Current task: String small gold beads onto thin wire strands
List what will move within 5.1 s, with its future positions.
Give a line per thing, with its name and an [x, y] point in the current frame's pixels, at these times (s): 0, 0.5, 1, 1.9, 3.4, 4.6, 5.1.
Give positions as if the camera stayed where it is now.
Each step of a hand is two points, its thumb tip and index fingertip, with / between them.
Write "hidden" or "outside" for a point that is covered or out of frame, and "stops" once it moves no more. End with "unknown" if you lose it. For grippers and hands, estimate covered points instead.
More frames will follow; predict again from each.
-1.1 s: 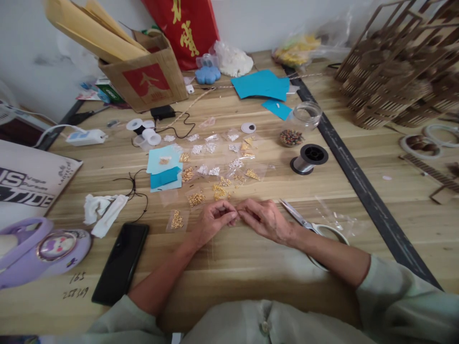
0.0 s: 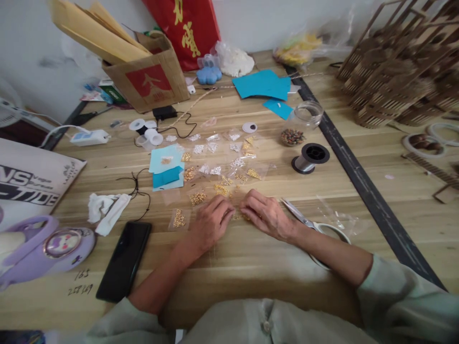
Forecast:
right hand: [244, 211]/[241, 212] [242, 214]/[240, 214] [248, 209]/[243, 202] [243, 214]/[240, 214] stops

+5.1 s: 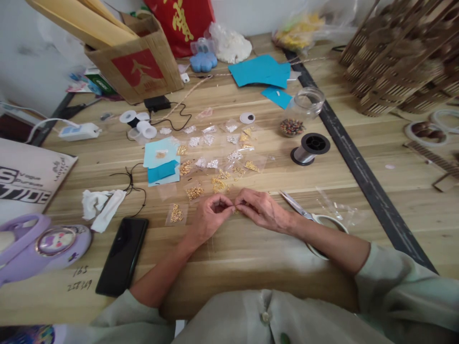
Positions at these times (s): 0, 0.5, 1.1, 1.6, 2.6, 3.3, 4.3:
thin wire strands with gold beads: [235, 208] [235, 209] [236, 208] [236, 207] [235, 207] [235, 207] [228, 202]
left hand: [236, 209]/[234, 208] [235, 209]/[234, 210] [237, 207]/[235, 210] [237, 205]/[237, 210] [235, 206]/[233, 210] [236, 206]/[233, 210] [226, 199]/[222, 203]
right hand: [239, 207]/[238, 210] [239, 208]/[238, 209] [238, 207]/[238, 209] [238, 206]/[237, 209] [242, 202]/[244, 198] [240, 205]/[234, 208] [261, 168]/[259, 169]

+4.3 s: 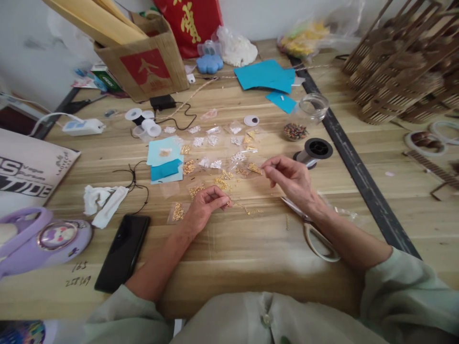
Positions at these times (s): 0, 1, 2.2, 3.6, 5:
left hand: [230, 199]/[226, 203] [238, 204]/[234, 207] [238, 210]/[234, 214] [238, 207]/[236, 211] [237, 206]/[235, 210]
right hand: [266, 170]/[264, 171] [248, 205]/[239, 195] [240, 208]/[236, 210] stops

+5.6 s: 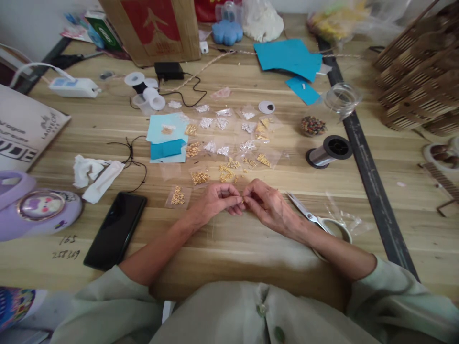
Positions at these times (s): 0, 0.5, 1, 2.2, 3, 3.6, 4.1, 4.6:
left hand: [246, 200]/[242, 203] [248, 204]/[242, 203] [249, 205]/[243, 206] [249, 203]/[246, 207] [250, 206]/[245, 211] stops

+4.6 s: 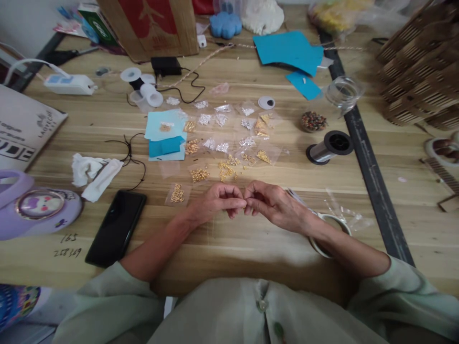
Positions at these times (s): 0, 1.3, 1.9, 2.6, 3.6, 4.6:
thin wire strands with gold beads: [246, 203] [243, 200] stops
left hand: [247, 204]/[242, 208] [244, 198]/[242, 200] [241, 191]/[238, 194] [243, 195]/[241, 196] [242, 199]/[240, 201] [244, 195]/[242, 201]
right hand: [248, 202]/[245, 204] [249, 197]/[248, 198] [255, 197]/[248, 188] [250, 195]/[249, 198] [250, 197]/[248, 198] [257, 192]/[247, 185]

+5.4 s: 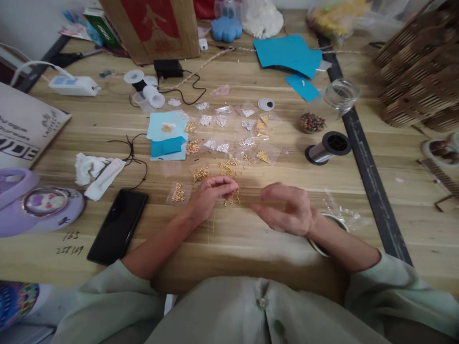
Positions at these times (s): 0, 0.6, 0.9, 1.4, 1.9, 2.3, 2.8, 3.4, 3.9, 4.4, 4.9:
left hand: [238, 186]/[237, 193] [244, 193]/[240, 201] [243, 192]/[241, 200] [242, 192]/[240, 199] [242, 192]/[239, 198] [243, 192]/[240, 197] [244, 190]/[240, 198] [244, 193]/[242, 203] [239, 187]/[237, 192] [241, 189]/[239, 194] [243, 192]/[239, 199]
right hand: [259, 209]/[248, 210] [251, 196]/[242, 194] [250, 196]/[245, 196] [248, 198]/[245, 197] [250, 199]/[242, 197] [249, 198]/[244, 198] [249, 194]/[246, 197] [248, 195]/[246, 197] [247, 197]/[244, 191] [252, 190]/[246, 190] [252, 190]/[251, 191]

